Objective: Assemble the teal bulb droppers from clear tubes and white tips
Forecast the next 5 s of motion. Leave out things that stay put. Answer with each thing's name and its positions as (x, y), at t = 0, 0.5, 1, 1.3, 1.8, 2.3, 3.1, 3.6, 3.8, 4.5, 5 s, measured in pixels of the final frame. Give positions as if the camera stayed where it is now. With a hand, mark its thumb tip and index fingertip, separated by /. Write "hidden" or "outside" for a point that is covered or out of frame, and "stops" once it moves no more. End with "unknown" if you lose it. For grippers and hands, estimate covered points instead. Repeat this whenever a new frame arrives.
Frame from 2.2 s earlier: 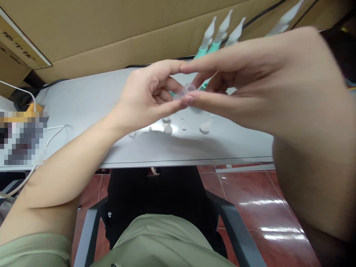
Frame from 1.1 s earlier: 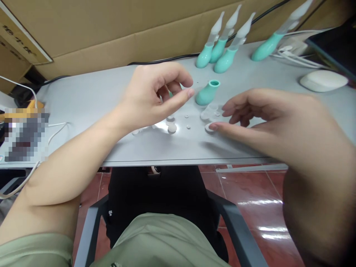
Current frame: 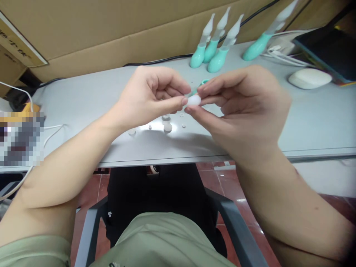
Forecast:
large white tip: (194, 102) (189, 104) (191, 106) (192, 105) (190, 102) (191, 104) (201, 114) (202, 123) (202, 124) (199, 124) (199, 124)
tiny clear valve insert: hidden hidden hidden hidden hidden hidden (208, 117) (212, 122) (211, 122) (213, 122) hidden
tiny clear valve insert: (150, 127) (150, 127) (150, 127) (150, 127) (150, 127) (150, 127) (150, 127) (150, 127) (150, 127) (150, 127) (148, 119)
left hand: (193, 100)/(182, 95) (192, 112)/(187, 101) (197, 113)/(184, 104) (194, 112)/(182, 104) (190, 106)/(183, 100) (188, 104)/(186, 111) (197, 111)/(193, 123) (191, 118)/(195, 124) (191, 118)/(196, 125) (142, 120)/(142, 112) (127, 132)/(133, 136)
right hand: (182, 105)/(200, 101) (181, 110)/(190, 106) (183, 109)/(198, 108) (181, 109)/(197, 106) (186, 102)/(194, 96) (184, 106)/(197, 105) (203, 118)/(213, 114) (215, 126)/(210, 123) (213, 126)/(208, 124) (223, 104)/(220, 105) (152, 124)/(153, 130)

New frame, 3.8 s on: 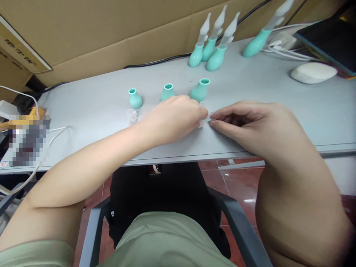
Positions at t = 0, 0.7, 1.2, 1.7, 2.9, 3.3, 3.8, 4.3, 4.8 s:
small white tip: (131, 133) (131, 133) (132, 131) (138, 113) (139, 89) (139, 95) (139, 98) (137, 91) (138, 93)
tiny clear valve insert: (149, 127) (149, 127) (147, 119) (146, 112) (142, 88) (143, 94) hidden hidden hidden
left hand: (191, 117)/(195, 124) (141, 120)/(141, 113) (128, 133)/(133, 136) (141, 119)/(137, 115) (143, 93)/(132, 94) (141, 104)/(132, 100) (143, 105)/(133, 101) (144, 93)/(134, 92) (142, 96)/(130, 95)
right hand: (213, 124)/(208, 123) (221, 102)/(218, 104) (152, 125)/(153, 130) (149, 109)/(148, 119) (131, 88)/(146, 87) (137, 100)/(141, 91) (131, 102)/(145, 96) (130, 91)/(142, 92) (124, 89)/(146, 93)

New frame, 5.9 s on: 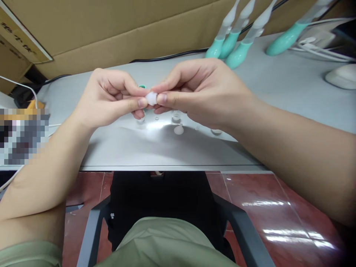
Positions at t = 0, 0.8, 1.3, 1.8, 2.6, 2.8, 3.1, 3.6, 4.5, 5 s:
small white tip: (151, 99) (148, 101) (137, 133) stops
small clear tube: (141, 119) (141, 119) (141, 119) (140, 114) (153, 126) (153, 126) (164, 121) (156, 111) (155, 85) (154, 89)
tiny clear ring: (156, 119) (156, 119) (156, 120) (156, 121) (153, 96) (156, 102) hidden hidden (161, 81) (159, 87)
left hand: (154, 108)/(142, 99) (150, 109)/(143, 101) (128, 130)/(132, 137) (141, 119)/(137, 116) (159, 109)/(142, 106) (159, 110)/(150, 113) (163, 129)/(163, 121) (154, 121)/(159, 119) (154, 84)/(160, 73) (158, 89)/(162, 77)
right hand: (142, 104)/(157, 98) (138, 102)/(152, 103) (163, 110)/(166, 126) (169, 114)/(169, 126) (152, 97)/(157, 100) (155, 101)/(158, 107) (169, 89)/(166, 93) (168, 88)/(166, 93) (151, 90)/(164, 87) (144, 101)/(167, 91)

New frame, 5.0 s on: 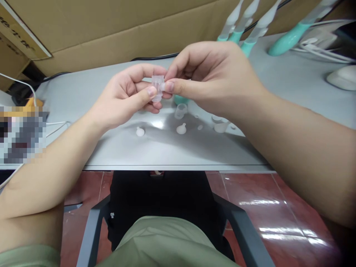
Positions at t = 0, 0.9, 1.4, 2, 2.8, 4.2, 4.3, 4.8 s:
small clear tube: (158, 87) (160, 82) (164, 85) (159, 90) hidden (165, 79) stops
small teal bulb: hidden hidden hidden hidden (148, 93) (152, 100) stops
left hand: (161, 87)/(165, 76) (167, 77)/(163, 74) (188, 81)/(165, 77) (179, 85)/(162, 89) (156, 99)/(154, 95) (180, 94)/(162, 111) (180, 94)/(159, 111) (181, 96)/(154, 111)
right hand: (149, 99)/(172, 89) (153, 93)/(168, 88) (151, 94)/(177, 88) (142, 103)/(171, 94) unknown

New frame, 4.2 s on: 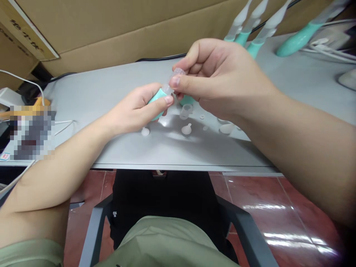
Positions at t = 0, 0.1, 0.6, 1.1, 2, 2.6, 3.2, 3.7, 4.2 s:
small white tip: (145, 132) (145, 132) (145, 132) (145, 132) (145, 132) (146, 133) (170, 79) (169, 88) (166, 93)
small clear tube: (174, 80) (173, 80) (171, 82) (170, 86) (164, 87) (159, 81) (161, 89) (161, 93) (158, 95)
small teal bulb: (158, 101) (157, 101) (157, 99) (156, 99) (151, 98) (144, 92) (146, 97) (147, 101) (148, 102)
left hand: (187, 95)/(167, 111) (187, 95)/(164, 112) (188, 97)/(159, 112) (185, 103)/(157, 114) (175, 93)/(157, 104) (162, 90)/(158, 94) (164, 95)/(158, 103) (167, 98)/(156, 107) (163, 101)/(149, 106)
right hand: (153, 89)/(183, 73) (152, 91)/(182, 74) (155, 93)/(185, 80) (145, 89)/(184, 86) (151, 85)/(170, 84) (151, 126)/(154, 138) (163, 80)/(169, 77) (167, 89)/(167, 89) (168, 90)/(171, 98)

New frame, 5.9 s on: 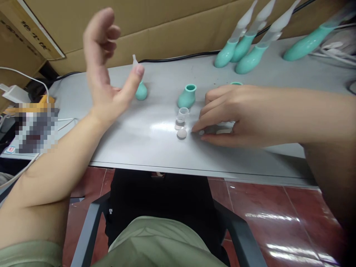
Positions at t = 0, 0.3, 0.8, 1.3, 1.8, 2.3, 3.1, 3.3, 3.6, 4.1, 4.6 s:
medium white tip: (182, 133) (182, 133) (181, 132) (183, 126) (187, 108) (189, 103) (190, 106) (190, 109) (191, 111) (191, 114) (190, 116)
tiny clear valve insert: (201, 132) (200, 131) (197, 128) (194, 125) (196, 108) (197, 101) (197, 106) (197, 109) hidden hidden hidden
left hand: (113, 87)/(103, 13) (170, 126)/(176, 120) (173, 132)/(177, 135) (185, 134)/(174, 126) (185, 120)/(169, 112) (188, 113)/(185, 100) (196, 118)/(185, 103) (198, 122)/(188, 107) (199, 120)/(185, 111) (193, 127)/(181, 119) (190, 123)/(191, 122)

